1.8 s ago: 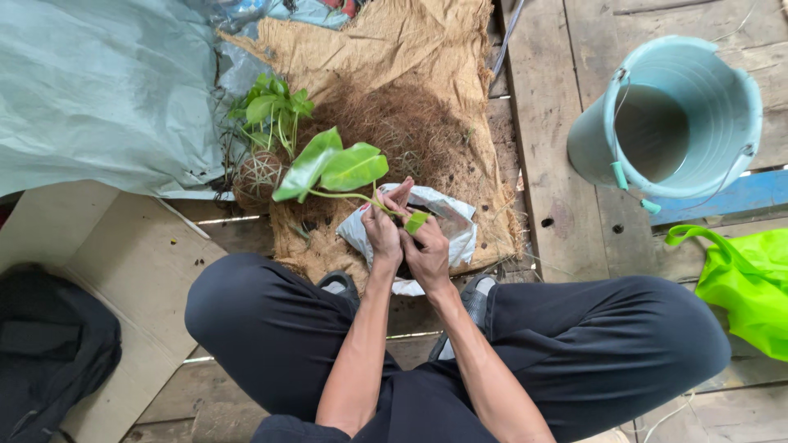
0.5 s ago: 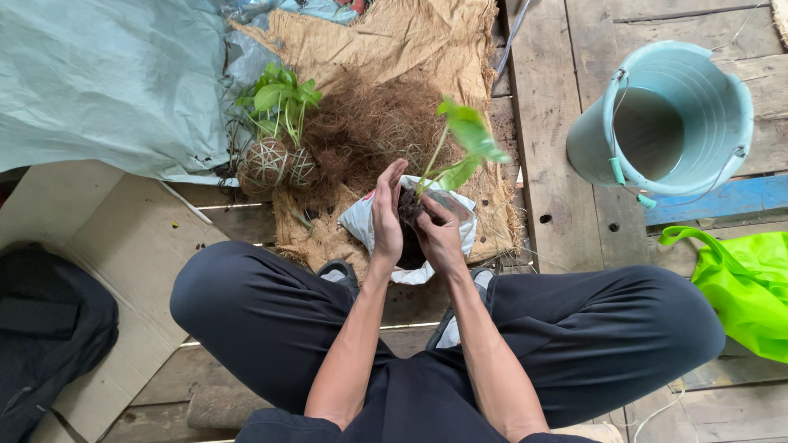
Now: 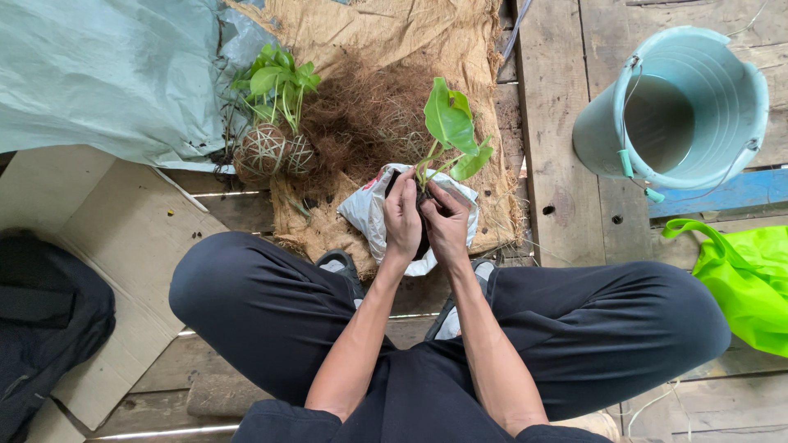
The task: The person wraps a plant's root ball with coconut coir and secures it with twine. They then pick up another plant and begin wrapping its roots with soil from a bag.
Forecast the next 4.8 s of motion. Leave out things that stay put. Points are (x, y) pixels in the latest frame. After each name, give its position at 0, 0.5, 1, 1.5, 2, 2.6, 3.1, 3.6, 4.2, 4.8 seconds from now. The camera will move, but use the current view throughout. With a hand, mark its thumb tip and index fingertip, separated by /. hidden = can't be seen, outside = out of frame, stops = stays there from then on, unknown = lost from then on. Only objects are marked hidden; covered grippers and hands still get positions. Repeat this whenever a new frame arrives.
leafy plant with soil root ball: (433, 160) (379, 163) (390, 162) (392, 164) (394, 165) (395, 167) (395, 166) (391, 164) (374, 169) (381, 170)
left hand: (409, 180)/(422, 164) (370, 177)/(396, 178) (388, 178)/(412, 162) (388, 178)/(413, 162) (390, 177)/(420, 171) (391, 182)/(419, 174) (386, 180)/(408, 189) (383, 175)/(402, 183) (365, 179)/(388, 184) (372, 184)/(393, 189)
right hand: (424, 201)/(426, 180) (403, 213)/(404, 190) (413, 192)/(408, 186) (416, 182)/(414, 181) (447, 143)/(442, 140) (443, 108)/(450, 91) (457, 155)/(458, 139) (420, 214)/(420, 211) (404, 197)/(404, 180) (398, 202)/(393, 186)

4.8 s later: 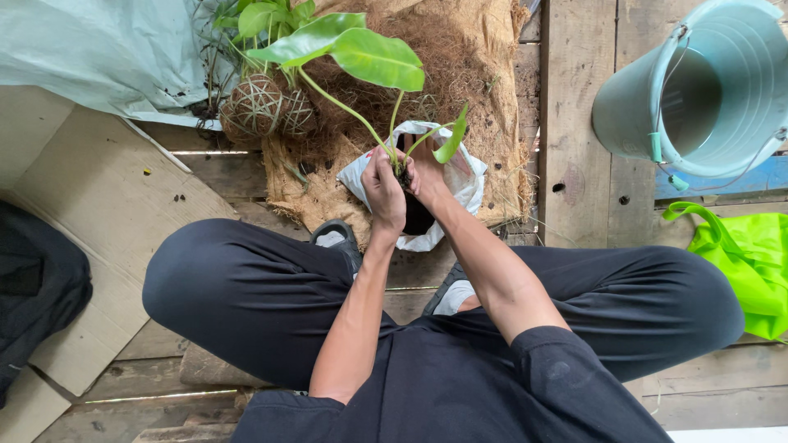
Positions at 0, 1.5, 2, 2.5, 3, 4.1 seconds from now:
right hand: (400, 169)/(396, 151) (413, 188)/(405, 157) (407, 182)/(407, 165) (406, 185)/(415, 164) (445, 165)/(422, 172) (447, 171)/(433, 172)

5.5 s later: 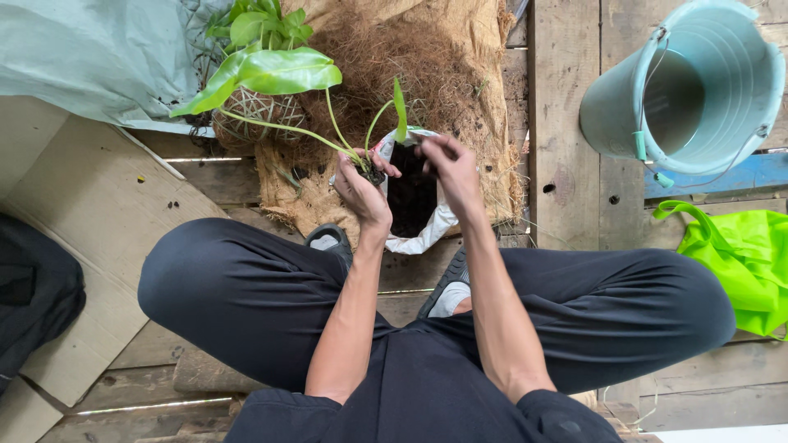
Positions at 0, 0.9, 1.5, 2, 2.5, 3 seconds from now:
leafy plant with soil root ball: (348, 144) (351, 140) (348, 139) (361, 133) stops
handful of dark soil: hidden hidden hidden (416, 182) (413, 189) (426, 168)
left hand: (338, 155)/(366, 155) (339, 152)/(368, 151) (338, 153)/(366, 152) (350, 148)/(378, 150) (361, 149)/(384, 150) (359, 149)/(380, 148)
right hand: (426, 147)/(424, 139) (399, 193)/(404, 168) (401, 201)/(404, 179) (431, 158)/(409, 169) (417, 169)/(412, 167) (417, 164)/(418, 151)

